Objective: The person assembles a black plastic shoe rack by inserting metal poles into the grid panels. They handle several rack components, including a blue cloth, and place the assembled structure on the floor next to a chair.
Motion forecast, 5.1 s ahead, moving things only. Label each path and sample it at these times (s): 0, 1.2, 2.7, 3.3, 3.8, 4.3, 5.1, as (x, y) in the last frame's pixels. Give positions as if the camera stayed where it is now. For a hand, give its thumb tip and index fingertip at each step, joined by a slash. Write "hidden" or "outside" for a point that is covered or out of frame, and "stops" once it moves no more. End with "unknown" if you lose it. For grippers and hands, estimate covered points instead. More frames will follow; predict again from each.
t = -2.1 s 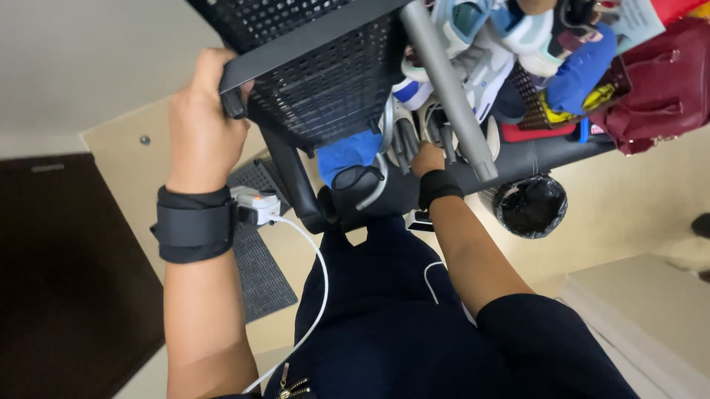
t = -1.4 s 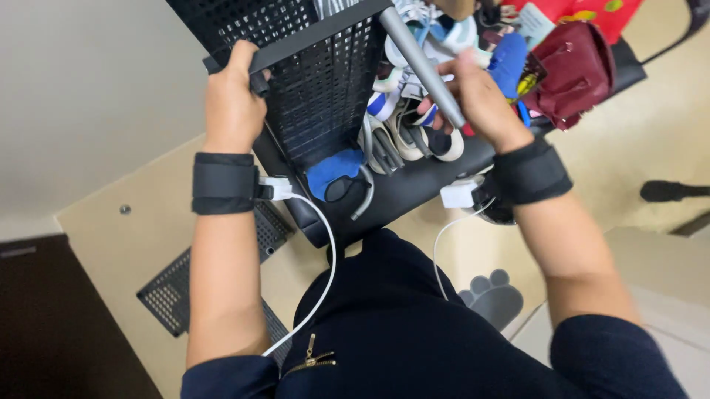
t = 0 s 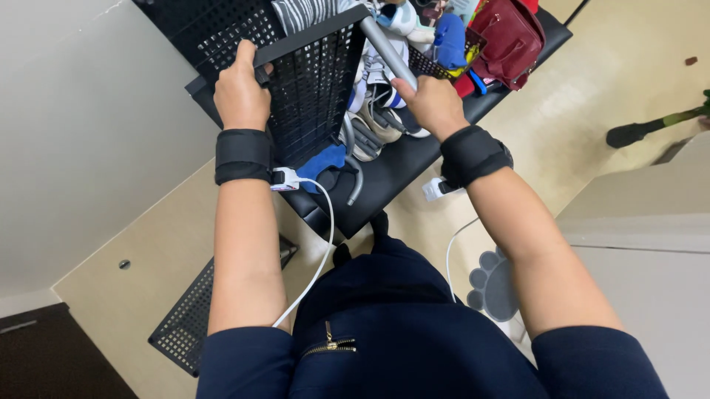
black perforated rack section: (305, 83) (308, 90) (298, 92) (282, 93) (287, 119) (291, 142) (291, 142)
grey metal pole: (390, 55) (391, 55) (413, 144) (406, 136) (393, 147) (399, 148) (399, 148)
left hand: (264, 63)/(253, 55) (268, 75)/(262, 64) (239, 61)/(228, 44) (219, 71)/(207, 74) unknown
right hand: (395, 80)/(418, 97) (392, 81)/(415, 76) (426, 153)/(433, 145) (417, 157)/(423, 146) (403, 164)/(405, 155) (405, 153)/(412, 144) (312, 278)/(314, 266)

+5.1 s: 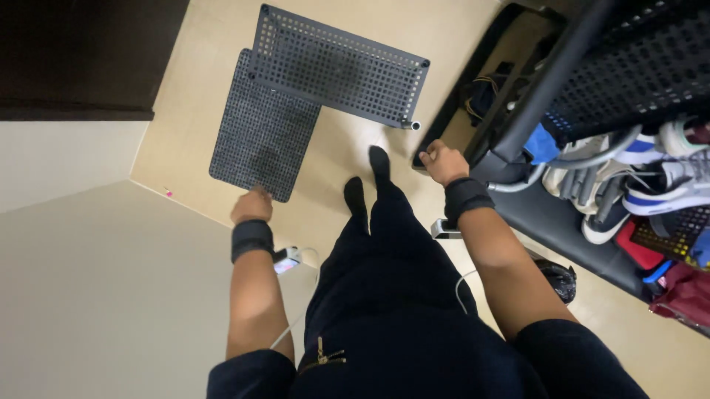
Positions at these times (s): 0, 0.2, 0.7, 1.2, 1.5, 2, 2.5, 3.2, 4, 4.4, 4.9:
dark grey two-tier rack section: (338, 67) (338, 67) (315, 68) (262, 81) (264, 100) (325, 116) (441, 70) outside outside outside outside
grey metal pole: (410, 125) (410, 125) (397, 142) (332, 144) (308, 154) (289, 163) (361, 165) (675, 222) outside outside outside
left hand: (268, 194)/(262, 195) (270, 195)/(268, 196) (285, 191)/(283, 191) (308, 200)/(284, 187) (313, 196)/(283, 176) (287, 184)/(278, 170) (330, 154)/(322, 132) (584, 217)/(571, 193) (635, 169)/outside (634, 169)/outside (644, 176)/outside
right hand: (421, 155)/(430, 151) (405, 145)/(419, 131) (395, 150)/(398, 137) (328, 133)/(335, 133) (305, 141)/(311, 147) (283, 159)/(292, 159) (351, 193)/(373, 151) (684, 244)/outside outside outside outside

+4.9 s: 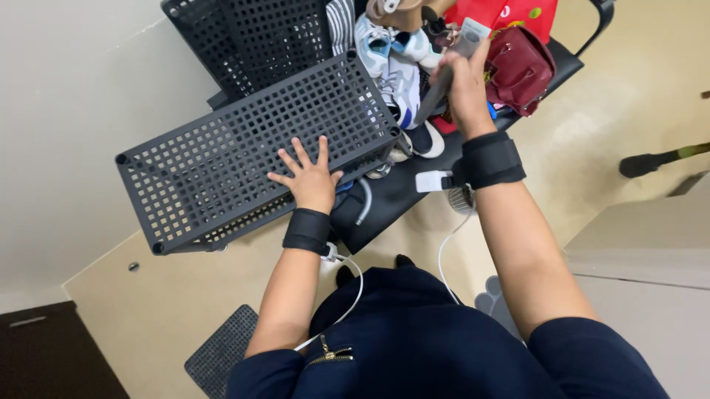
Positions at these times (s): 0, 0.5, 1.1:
dark grey two-tier rack section: (257, 153) (257, 146) (272, 133)
grey metal pole: (436, 91) (454, 118) (429, 109)
right hand: (446, 57)/(456, 41) (468, 127)/(481, 124) (438, 122)/(450, 119)

